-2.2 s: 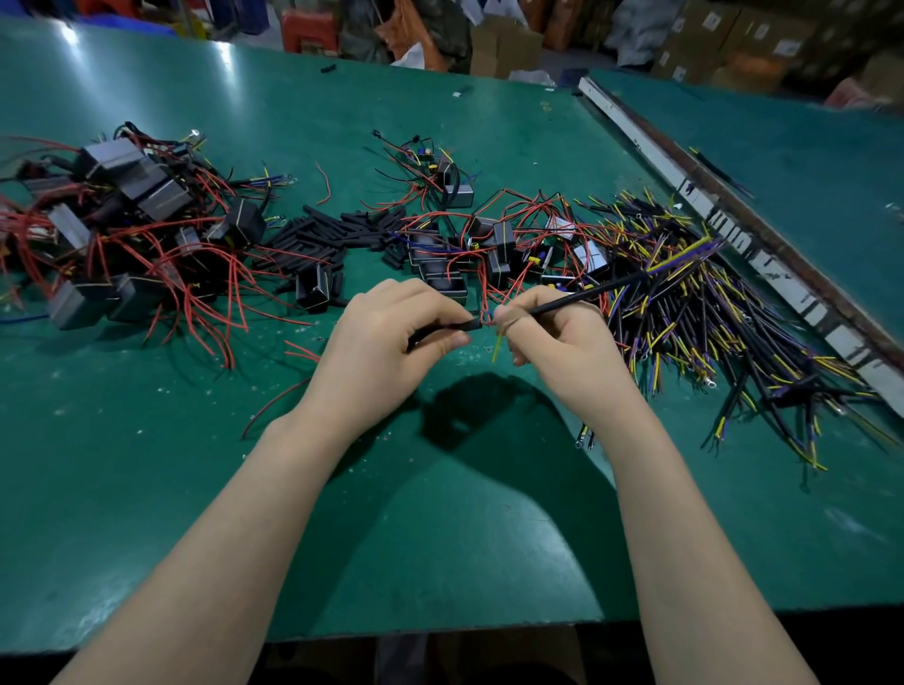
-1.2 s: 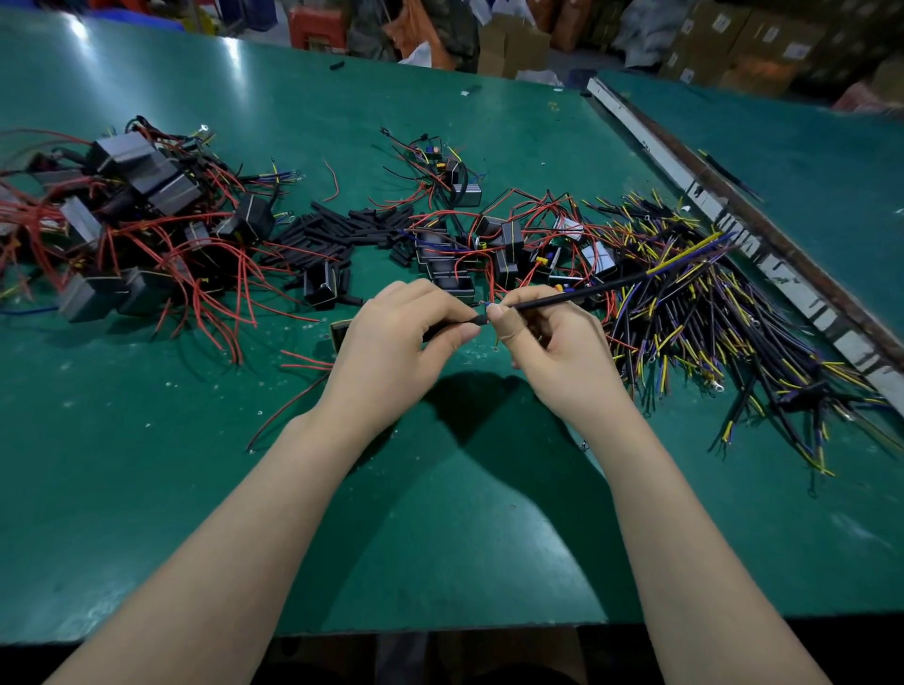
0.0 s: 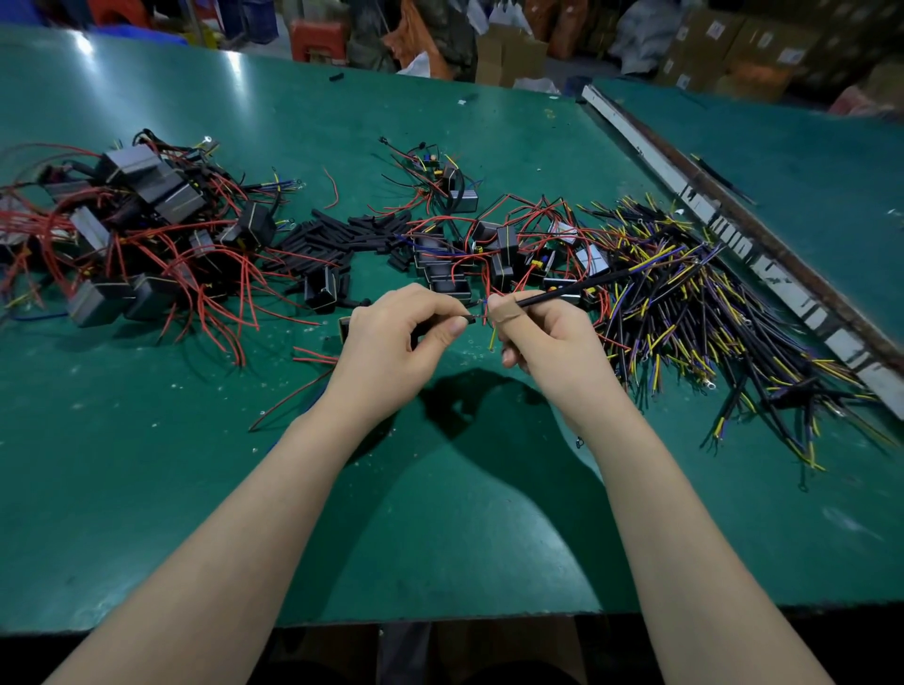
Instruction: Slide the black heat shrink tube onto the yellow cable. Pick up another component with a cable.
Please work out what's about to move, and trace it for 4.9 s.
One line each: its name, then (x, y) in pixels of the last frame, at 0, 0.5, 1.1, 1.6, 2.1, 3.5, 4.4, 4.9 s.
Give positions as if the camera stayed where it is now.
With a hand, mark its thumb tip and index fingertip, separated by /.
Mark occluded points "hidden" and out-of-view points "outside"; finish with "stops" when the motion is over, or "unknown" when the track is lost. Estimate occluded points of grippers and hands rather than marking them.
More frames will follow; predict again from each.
black sheathed cable assembly with yellow and purple wires: (572, 288) (566, 289) (576, 290) (579, 287) (552, 287) (430, 181) hidden hidden
black heat shrink tube: (428, 326) (434, 330) (444, 326) (458, 332) (464, 343) hidden hidden hidden
left hand: (459, 318)/(465, 314) (469, 324)/(472, 319) (472, 320)/(472, 305) (438, 308)/(447, 304) (465, 328)/(470, 320) (369, 247)/(368, 285) (360, 224)/(378, 210) (422, 310)/(441, 284)
right hand: (487, 293)/(490, 322) (481, 302)/(479, 323) (502, 285)/(486, 303) (510, 291)/(518, 287) (485, 305)/(496, 299) (456, 252)/(439, 259) (428, 319)/(420, 300) (519, 297)/(505, 293)

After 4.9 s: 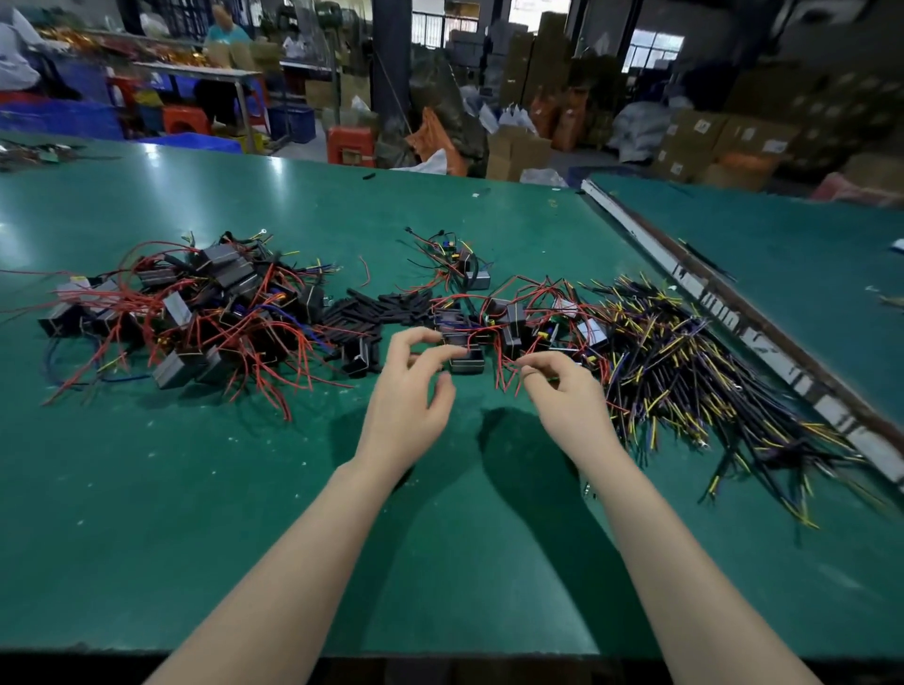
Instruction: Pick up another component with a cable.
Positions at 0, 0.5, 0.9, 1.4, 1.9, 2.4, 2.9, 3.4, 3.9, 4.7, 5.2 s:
small metal driver module with red and black wires: (544, 349) (561, 361) (503, 389) (503, 395) (469, 442) (452, 429) (433, 415) (437, 384) (442, 350) (463, 391) (479, 378)
small metal driver module with red and black wires: hidden hidden hidden hidden (481, 357) (496, 386) (478, 406) (430, 429) (449, 380) (448, 409) (508, 412)
left hand: (443, 376)/(460, 354) (440, 378)/(457, 364) (449, 383)/(467, 371) (467, 390)/(478, 374) (480, 404)/(500, 396) (459, 368)/(462, 387) (455, 356)/(463, 362) (450, 366)/(448, 345) (405, 324)/(410, 319) (439, 339)/(454, 339) (498, 400)/(485, 378)
right hand: (527, 365)/(515, 361) (563, 392)/(550, 377) (517, 365)/(513, 369) (532, 393)/(521, 377) (524, 367)/(531, 346) (487, 358)/(484, 351) (479, 321)/(486, 300) (458, 348)/(449, 348) (513, 330)/(514, 326) (490, 341)/(489, 339) (546, 338)/(536, 320)

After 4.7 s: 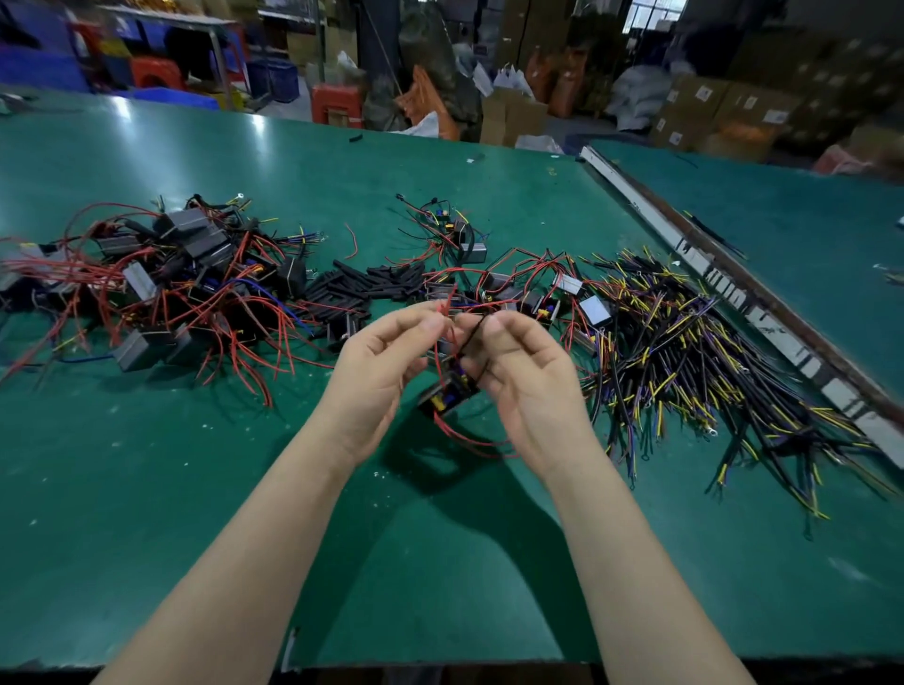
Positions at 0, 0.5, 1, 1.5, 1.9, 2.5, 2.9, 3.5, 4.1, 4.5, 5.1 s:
small metal driver module with red and black wires: (460, 379) (477, 363) (411, 336) (423, 331) (496, 346) (440, 366) (440, 362) (439, 355) (454, 350) (454, 359) (455, 372)
small metal driver module with red and black wires: (444, 397) (508, 400) (498, 424) (497, 413) (531, 387) (486, 415) (458, 423) (459, 378) (444, 386) (448, 354) (443, 404)
left hand: (434, 321)/(451, 320) (497, 386)/(483, 362) (455, 336)/(440, 325) (412, 350)/(416, 313) (483, 389)/(488, 381) (481, 351)/(482, 340) (439, 332)/(455, 330) (388, 301)/(407, 298) (422, 309)/(414, 276) (392, 295)/(390, 298) (412, 311)/(419, 302)
right hand: (490, 323)/(489, 320) (552, 320)/(540, 299) (526, 321)/(527, 310) (533, 317)/(538, 313) (589, 310)/(598, 308) (505, 327)/(503, 323) (458, 347)/(461, 352) (538, 316)/(524, 303) (520, 318)/(501, 316) (542, 313)/(530, 305) (513, 326)/(534, 327)

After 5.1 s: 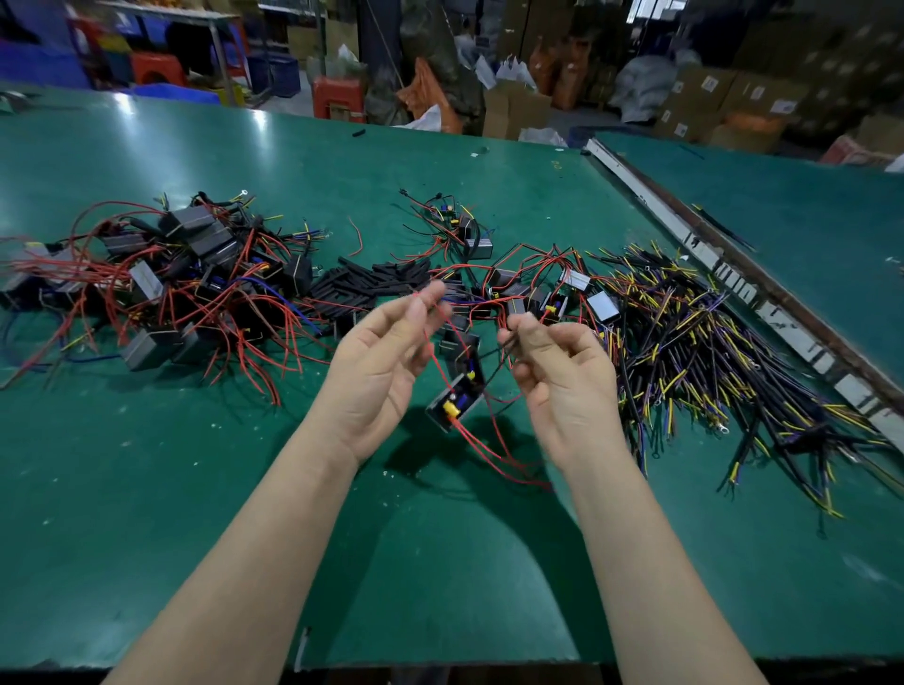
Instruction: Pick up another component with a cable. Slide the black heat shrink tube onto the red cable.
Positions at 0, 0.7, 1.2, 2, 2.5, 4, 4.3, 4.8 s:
small metal driver module with red and black wires: (466, 370) (453, 435) (450, 438) (427, 482) (414, 476) (479, 427) (482, 426) (471, 427)
small metal driver module with red and black wires: (453, 403) (479, 485) (450, 473) (445, 458) (436, 457) (448, 453) (462, 444) (441, 441)
left hand: (422, 308)/(429, 299) (486, 377)/(472, 374) (470, 371)/(479, 378) (477, 364)/(483, 370) (459, 352)/(466, 358) (476, 354)/(484, 366) (496, 376)/(494, 370) (478, 358)/(487, 375)
right hand: (525, 323)/(546, 324) (477, 342)/(462, 348) (473, 342)/(472, 349) (512, 316)/(477, 340) (493, 355)/(476, 356) (495, 344)/(478, 348) (506, 327)/(497, 353) (529, 318)/(495, 333)

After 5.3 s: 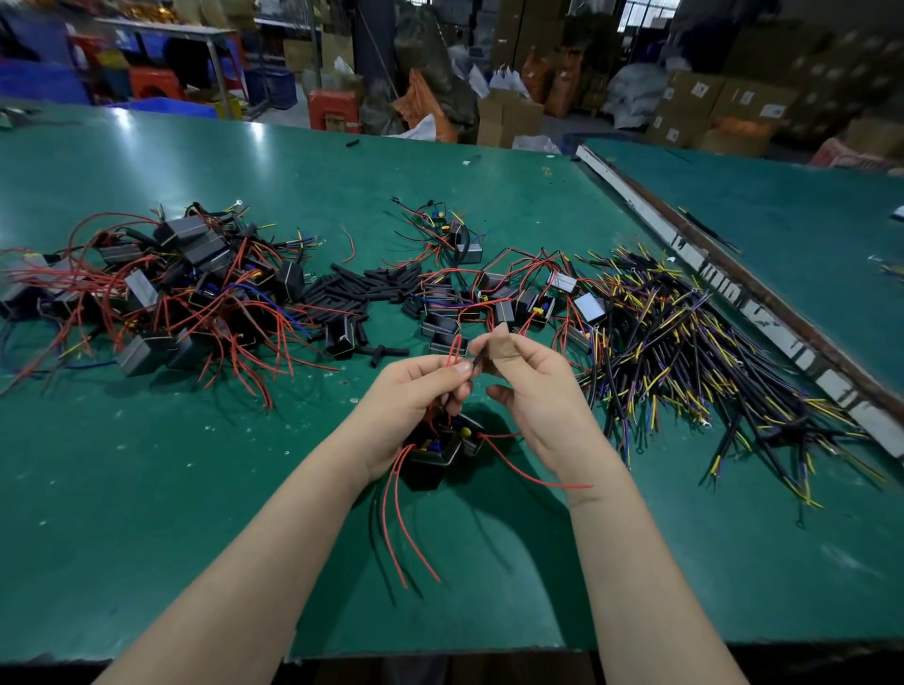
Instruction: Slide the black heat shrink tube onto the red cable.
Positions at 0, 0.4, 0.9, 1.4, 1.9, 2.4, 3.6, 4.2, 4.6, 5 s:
small metal driver module with red and black wires: (468, 435) (470, 447) (469, 440) (473, 438) (433, 431) (419, 453) (410, 407) stops
small metal driver module with red and black wires: (434, 443) (435, 456) (434, 449) (438, 448) (399, 444) (396, 468) (393, 431) stops
left hand: (473, 368)/(478, 381) (483, 382)/(484, 400) (476, 372)/(482, 383) (472, 362)/(489, 377) (422, 346)/(447, 358) (417, 369)/(427, 397) (388, 346)/(416, 358) (384, 345)/(409, 358) (385, 345)/(412, 355) (381, 334)/(408, 357)
right hand: (489, 327)/(460, 354) (503, 314)/(483, 367) (508, 317)/(461, 342) (491, 329)/(479, 354) (486, 335)/(487, 341) (402, 342)/(391, 329) (385, 300)/(365, 297) (371, 323)/(367, 311) (368, 328)/(364, 312) (391, 318)/(385, 306)

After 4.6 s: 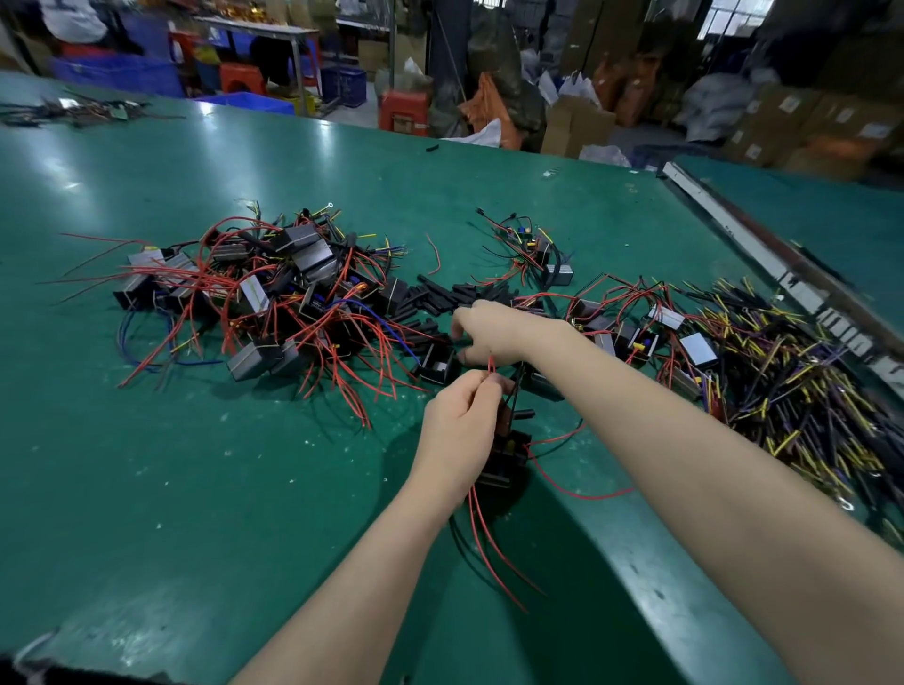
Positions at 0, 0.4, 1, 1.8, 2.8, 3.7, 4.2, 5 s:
small metal driver module with red and black wires: (514, 446) (514, 447) (505, 443) (508, 442) (525, 472) (537, 490) (525, 482) (523, 475)
small metal driver module with red and black wires: (496, 470) (495, 470) (491, 464) (491, 463) (503, 493) (505, 511) (497, 500) (497, 495)
left hand: (495, 377)/(520, 391) (489, 364)/(516, 391) (474, 370)/(503, 380) (477, 366)/(506, 375) (542, 401)/(560, 400) (553, 416)/(585, 432) (538, 403)/(558, 417) (532, 399)/(541, 416)
right hand: (461, 350)/(456, 331) (485, 341)/(478, 327) (469, 331)/(471, 313) (452, 347)/(461, 332) (597, 339)/(610, 309) (594, 345)/(583, 333) (593, 344)/(589, 333) (555, 362)/(575, 342)

